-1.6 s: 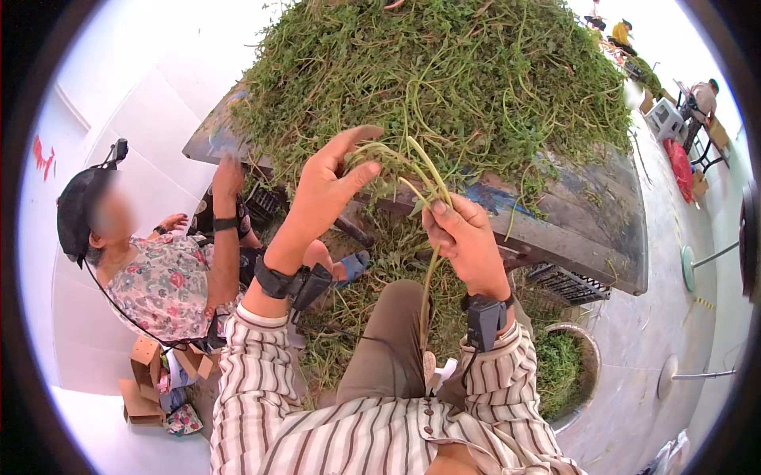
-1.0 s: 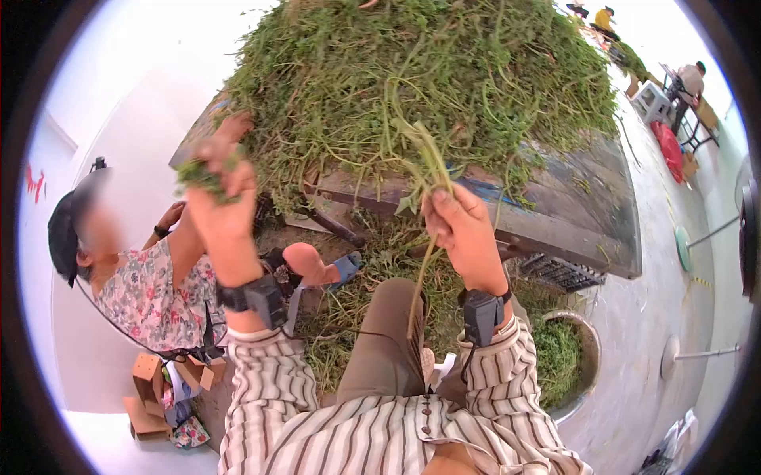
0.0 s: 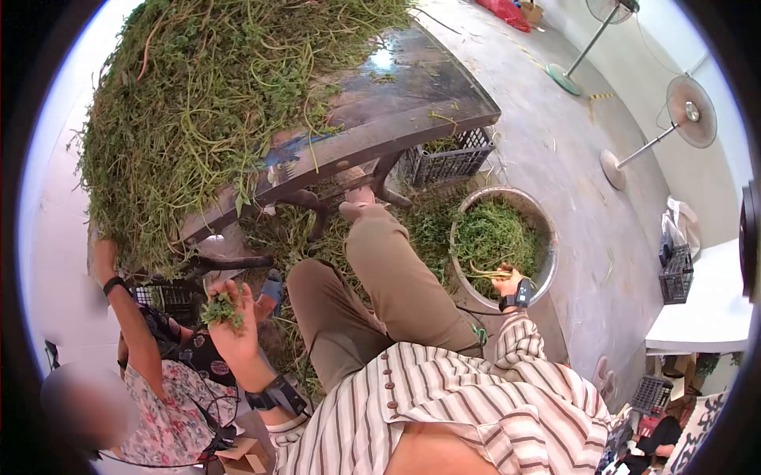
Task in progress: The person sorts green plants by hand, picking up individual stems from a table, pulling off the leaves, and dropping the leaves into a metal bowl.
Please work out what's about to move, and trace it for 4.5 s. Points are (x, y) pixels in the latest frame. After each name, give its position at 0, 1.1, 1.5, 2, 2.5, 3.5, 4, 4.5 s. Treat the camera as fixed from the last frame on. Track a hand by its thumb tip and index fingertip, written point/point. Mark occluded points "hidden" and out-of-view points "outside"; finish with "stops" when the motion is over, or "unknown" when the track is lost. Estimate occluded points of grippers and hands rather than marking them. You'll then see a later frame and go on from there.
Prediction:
clump of green leaves: (220, 311) (303, 274) (301, 263) (429, 200) hidden hidden hidden hidden
long green plant stem: hidden hidden hidden hidden hidden (204, 151) (223, 104) (214, 119)
left hand: (212, 303)/(214, 292) (276, 258)/(293, 252) (285, 257)/(300, 234) (266, 238)/(263, 212) (241, 178)/(234, 168) (231, 212)/(232, 200) (236, 158)/(228, 149) (218, 135)/(245, 133)
right hand: (514, 268)/(508, 264) (309, 287)/(300, 272) (305, 275)/(295, 243) (423, 192)/(420, 189) (515, 228)/(516, 216) (233, 155)/(236, 160) (283, 106)/(283, 110) (257, 138)/(253, 142)

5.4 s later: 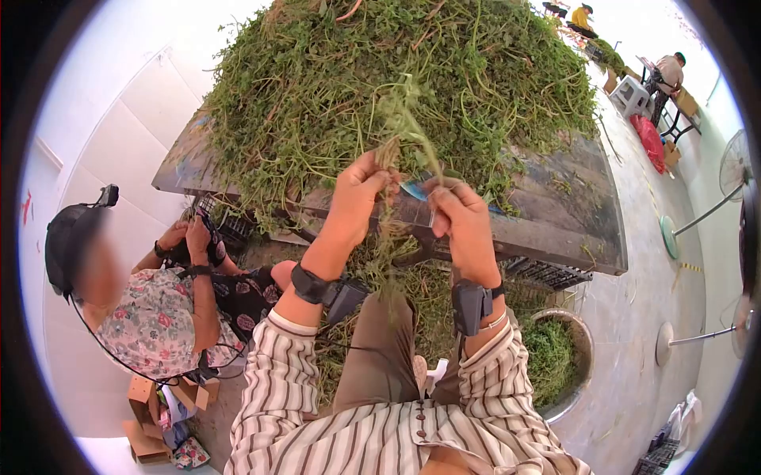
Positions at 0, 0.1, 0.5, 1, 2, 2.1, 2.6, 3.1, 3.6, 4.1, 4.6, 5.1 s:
long green plant stem: (419, 131) (438, 121) (461, 93) (489, 92) (471, 100) (474, 104) (435, 135) (410, 169) (366, 148) (511, 103) (518, 148) (497, 154)
wilted leafy sprig: (385, 202) (369, 172) (307, 180) (316, 260) hidden hidden hidden hidden hidden hidden hidden hidden
small leafy sprig: hidden hidden hidden hidden hidden hidden hidden hidden hidden (251, 103) (323, 231) (309, 188)
left hand: (389, 175)/(396, 156) (368, 175)/(375, 154) (300, 210)/(304, 188) (285, 304)/(295, 291) (292, 331)/(293, 318) (301, 314)/(304, 301) (436, 179)/(435, 173) (385, 123)/(392, 135) (283, 86)/(289, 90) (251, 119)/(262, 122) (326, 260)/(331, 269) (316, 220)/(320, 230)
right hand: (440, 189)/(429, 183) (462, 181)/(449, 177) (490, 179)/(479, 172) (509, 181)/(499, 174) (491, 182)/(480, 174) (490, 184)/(478, 177) (463, 188)/(451, 187) (434, 209)/(434, 214) (445, 214)/(439, 227) (513, 191)/(499, 190) (507, 192)/(494, 190) (482, 194)/(473, 195)

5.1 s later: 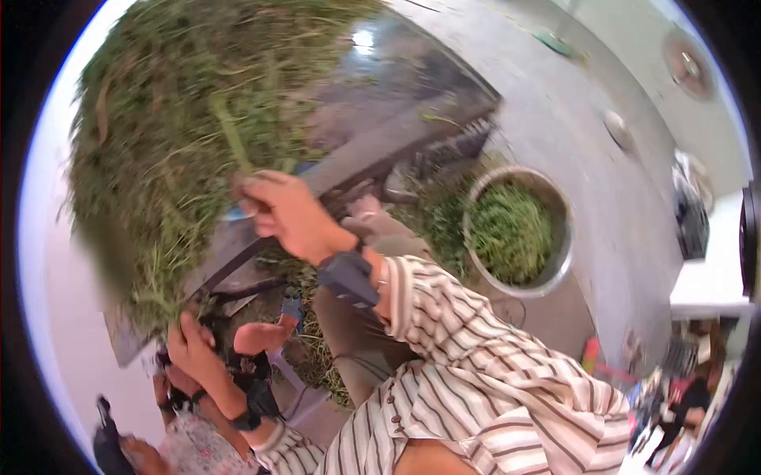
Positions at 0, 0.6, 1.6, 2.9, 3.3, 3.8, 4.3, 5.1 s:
long green plant stem: (234, 140) (229, 123) (237, 188) (242, 178) (241, 175) (241, 168) (246, 149) (212, 160)
thin green plant stem: hidden hidden hidden hidden hidden (109, 187) (161, 192) (184, 244)
left hand: (183, 313)/(194, 315) (236, 220)/(229, 203) (234, 260)/(235, 266) (181, 236)/(182, 230) (184, 214)/(181, 219) (109, 198)/(114, 188) (161, 214)/(163, 209) (166, 278)/(148, 261)
right hand: (251, 184)/(248, 191) (246, 184)/(236, 189) (231, 226)/(232, 244) (239, 196)/(243, 219) (237, 198)/(241, 221) (238, 199)/(242, 219) (232, 201)/(223, 210) (227, 237)/(229, 245)

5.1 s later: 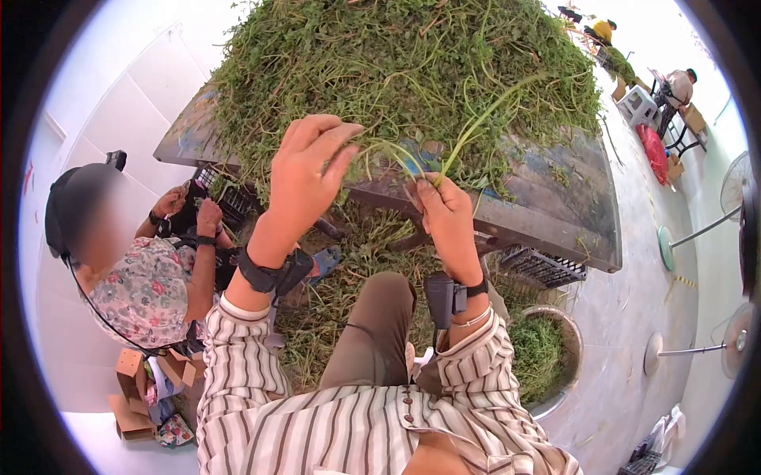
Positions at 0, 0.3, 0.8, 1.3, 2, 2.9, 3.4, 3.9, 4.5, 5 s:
long green plant stem: (471, 128) (452, 113) (419, 112) (612, 256) hidden hidden hidden hidden hidden hidden
thin green plant stem: (392, 150) (396, 175) (384, 197) (591, 222) hidden hidden hidden hidden hidden hidden
curved green plant stem: hidden hidden hidden hidden hidden hidden hidden (378, 37) (403, 136) (414, 161)
left hand: (353, 153)/(358, 126) (375, 179)/(381, 161) (257, 213)/(253, 212) (242, 209)/(249, 225) (294, 237)/(298, 249) (543, 248)/(556, 186) (380, 77)/(377, 70) (363, 38)/(368, 39) (383, 96)/(394, 93) (392, 211)/(415, 207)
right hand: (423, 183)/(412, 188) (415, 188)/(410, 200) (440, 201)/(436, 207) (582, 257)/(574, 254) (580, 285)/(571, 285) (423, 247)/(413, 252) (428, 188)/(416, 187) (423, 195)/(412, 196) (427, 185)/(416, 191) (434, 175)/(417, 187)

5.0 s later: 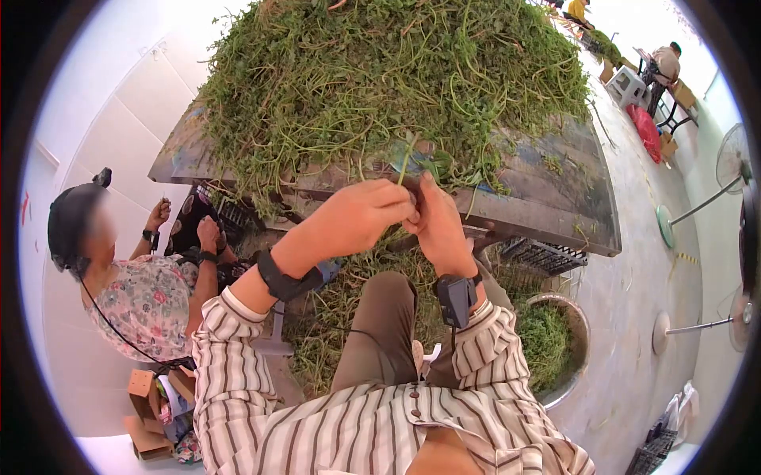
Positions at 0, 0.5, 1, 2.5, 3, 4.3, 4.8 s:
curved green plant stem: (405, 164) (396, 193) (373, 188) (443, 187) (400, 198) (391, 202) (408, 201)
left hand: (388, 215)/(410, 209) (372, 219)/(387, 203) (362, 186)/(373, 194) (221, 227)/(223, 241) (277, 164)/(275, 160) (350, 89)/(349, 96) (387, 75)/(384, 93)
right hand: (426, 176)/(410, 189) (405, 192)/(395, 195) (395, 195)/(384, 189) (494, 170)/(481, 177) (462, 175)/(453, 181) (459, 174)/(451, 179) (473, 173)/(464, 177)

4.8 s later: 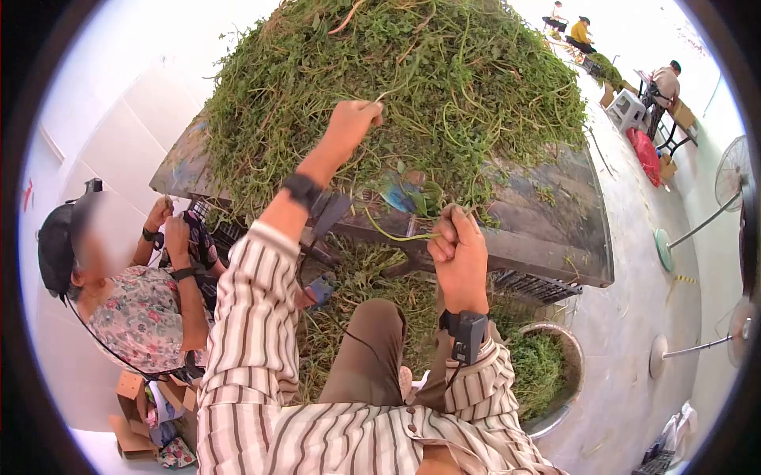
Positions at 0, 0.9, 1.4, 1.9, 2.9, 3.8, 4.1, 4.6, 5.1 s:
curved green plant stem: (392, 236) (357, 270) hidden hidden (366, 286) (429, 241) (389, 257) (403, 250) (465, 226)
green stem with reddish end: (392, 90) (402, 194) (330, 244) (326, 245) (397, 241) (499, 220) (449, 235) (461, 237) (513, 225)
small clump of green leaves: hidden hidden hidden hidden hidden (265, 359) (272, 297) hidden hidden
left hand: (379, 106)/(375, 124) (330, 266)/(335, 259) (323, 243)/(330, 242) (310, 248)/(326, 243) (354, 300)/(352, 291) (258, 339)/(262, 348) (278, 289)/(279, 284) (465, 352)/(482, 324) (427, 223)/(433, 206)
right hand: (460, 210)/(450, 214) (383, 226)/(379, 246) (348, 258)/(354, 254) (355, 241)/(338, 253) (388, 245)/(373, 263) (494, 217)/(482, 225) (449, 230)/(438, 238) (474, 228)/(461, 236) (526, 222)/(509, 219)

